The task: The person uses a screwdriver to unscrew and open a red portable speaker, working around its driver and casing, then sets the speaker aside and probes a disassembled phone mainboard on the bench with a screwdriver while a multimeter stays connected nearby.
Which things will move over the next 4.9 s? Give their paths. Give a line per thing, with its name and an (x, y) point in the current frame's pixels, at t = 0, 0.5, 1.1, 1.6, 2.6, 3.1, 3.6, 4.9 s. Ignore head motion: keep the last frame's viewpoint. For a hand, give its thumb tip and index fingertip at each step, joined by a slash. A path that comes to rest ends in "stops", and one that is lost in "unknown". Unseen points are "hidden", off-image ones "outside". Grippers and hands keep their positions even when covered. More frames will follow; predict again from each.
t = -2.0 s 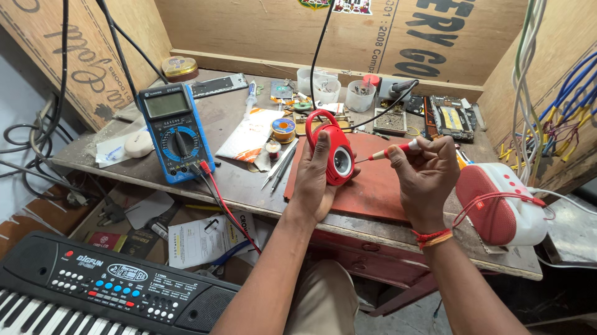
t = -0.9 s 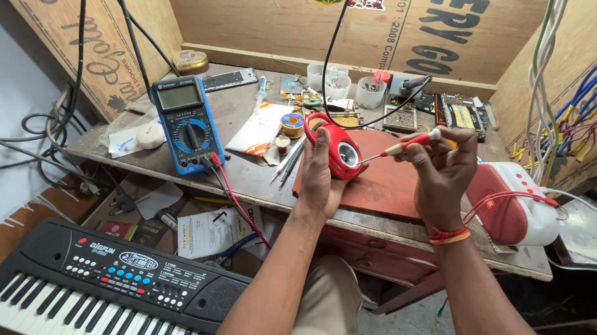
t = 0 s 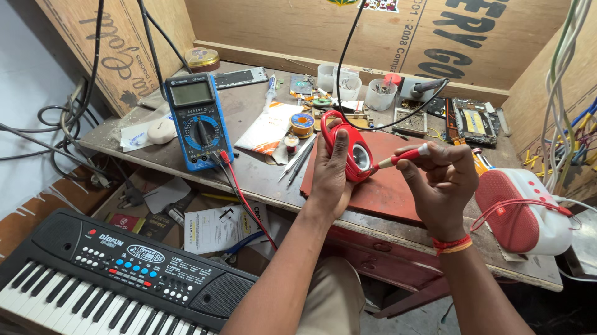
small red portable speaker with loop handle: (354, 152) (357, 152) (358, 153) (363, 153) (368, 158) (371, 164) stops
red and cream screwdriver: (399, 158) (396, 163) (398, 165) (382, 179) (405, 182) (393, 165) (384, 159) (377, 149)
left hand: (338, 134)/(341, 121) (344, 133)/(347, 121) (344, 132)/(348, 120) (337, 127)/(369, 133) (332, 125)/(383, 131) stops
right hand: (403, 162)/(431, 155) (403, 165)/(429, 157) (394, 161)/(429, 163) (378, 187)/(396, 177) (403, 183)/(442, 189) (392, 169)/(429, 170) (379, 161)/(410, 164) (376, 158)/(395, 148)

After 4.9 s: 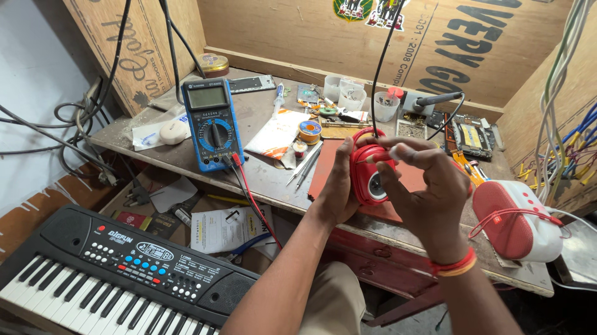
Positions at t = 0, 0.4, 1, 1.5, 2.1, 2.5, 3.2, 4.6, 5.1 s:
small red portable speaker with loop handle: (370, 172) (372, 173) (370, 170) (367, 173) (346, 163) (362, 171) (364, 174) (370, 173) (375, 172)
red and cream screwdriver: (382, 157) (380, 159) (393, 160) (434, 152) (437, 161) (436, 163) (424, 170) (435, 164) (440, 171)
left hand: (343, 138)/(383, 139) (346, 136)/(382, 139) (340, 138)/(378, 140) (330, 136)/(387, 146) (296, 143)/(356, 130) (322, 140)/(380, 140) (324, 139)/(386, 148) (336, 141)/(387, 147) (379, 168)/(390, 145)
right hand: (381, 165)/(400, 157) (378, 166)/(396, 158) (387, 164)/(420, 172) (438, 152)/(479, 156) (443, 160)/(478, 168) (440, 165)/(482, 176) (424, 173)/(456, 183) (441, 166)/(477, 182) (453, 172)/(487, 190)

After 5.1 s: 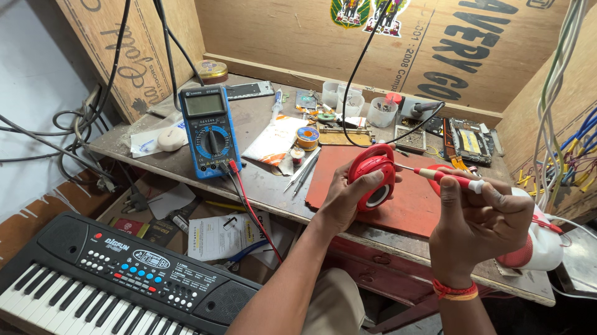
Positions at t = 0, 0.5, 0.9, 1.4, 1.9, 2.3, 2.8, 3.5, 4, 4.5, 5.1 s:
red and cream screwdriver: (438, 177) (444, 180) (448, 180) (427, 172) (418, 170) (415, 170) (409, 170) (431, 185) (424, 191) (426, 186) (426, 186)
left hand: (377, 175)/(389, 151) (385, 177)/(393, 158) (394, 189)/(395, 158) (337, 147)/(393, 158) (337, 146)/(396, 160) (336, 146)/(394, 160) (341, 148)/(397, 167) (348, 153)/(392, 154) (355, 154)/(392, 154) (362, 159)/(387, 156) (356, 157)/(393, 157)
right hand: (452, 178)/(486, 197) (457, 182)/(494, 201) (463, 184)/(498, 197) (438, 176)/(463, 182) (428, 174)/(447, 177) (426, 173)/(438, 174) (410, 173)/(422, 172) (439, 199)/(433, 178) (428, 206)/(426, 179) (429, 185)/(429, 190) (433, 201)/(435, 181)

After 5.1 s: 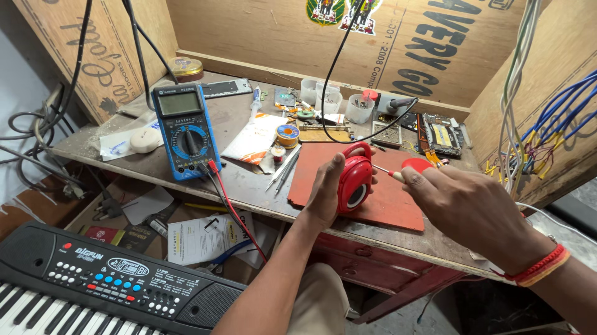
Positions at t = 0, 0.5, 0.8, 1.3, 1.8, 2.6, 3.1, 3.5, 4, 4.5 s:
small red portable speaker with loop handle: (354, 180) (352, 179) (350, 178) (355, 180) (356, 181) (355, 190) (356, 189) (357, 190) (358, 191) (356, 185)
red and cream screwdriver: (403, 179) (400, 180) (402, 182) (400, 181) (406, 184) (418, 201) (411, 199) (413, 199) (419, 198) (422, 175)
left hand: (336, 153)/(371, 152) (339, 156)/(366, 149) (330, 151)/(364, 146) (340, 152)/(369, 150) (342, 158)/(371, 151) (328, 171)/(375, 171) (331, 171)/(376, 172) (334, 171)/(378, 171) (337, 172)/(377, 172) (329, 155)/(367, 155)
right hand: (410, 193)/(412, 174) (405, 179)/(401, 188) (397, 185)/(398, 186) (397, 189)/(409, 183) (414, 175)/(402, 195) (412, 207)/(412, 187) (405, 203)/(403, 185) (409, 206)/(408, 187) (417, 203)/(414, 185) (430, 182)/(421, 173)

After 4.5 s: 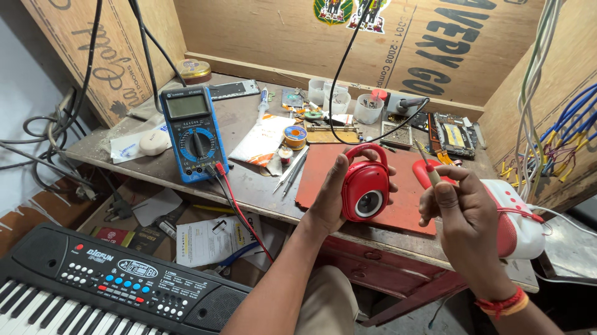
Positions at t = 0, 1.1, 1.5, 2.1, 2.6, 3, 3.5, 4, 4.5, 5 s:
red and cream screwdriver: (434, 177) (424, 188) (416, 192) (374, 212) (375, 210) (371, 204) (374, 200) (375, 193) stops
left hand: (337, 156)/(377, 156) (332, 157)/(374, 153) (323, 153)/(367, 161) (330, 151)/(378, 157) (332, 151)/(378, 156) (334, 151)/(377, 154) (343, 153)/(381, 159) stops
right hand: (442, 184)/(433, 175) (427, 193)/(423, 187) (417, 198)/(417, 190) (375, 219)/(378, 202) (373, 217)/(374, 199) (368, 212)/(379, 211) (393, 217)/(394, 206) (378, 195)/(375, 215) (394, 211)/(380, 186) (381, 194)/(378, 198)

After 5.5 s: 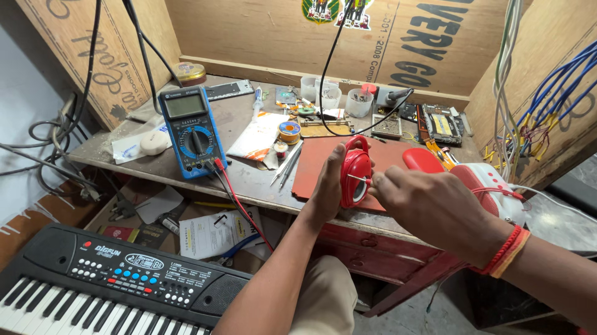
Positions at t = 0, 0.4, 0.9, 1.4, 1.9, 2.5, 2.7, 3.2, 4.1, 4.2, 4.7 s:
red and cream screwdriver: (371, 183) (371, 183) (376, 183) (369, 178) (361, 180) (364, 182) (365, 182) (367, 176) (361, 178) (360, 176) (365, 174)
left hand: (337, 144)/(367, 145) (336, 144)/(364, 144) (335, 140)/(368, 145) (325, 136)/(370, 145) (325, 137)/(369, 146) (336, 140)/(371, 149) (336, 140)/(370, 148) (329, 140)/(365, 148) stops
right hand: (386, 196)/(388, 185) (370, 181)/(375, 196) (376, 193)/(384, 180) (376, 195)/(371, 178) (367, 197)/(362, 179) (375, 197)/(372, 183) (370, 194)/(378, 190) (363, 185)/(379, 168) (371, 186)/(385, 189) (364, 186)/(387, 191) (363, 177)/(385, 187)

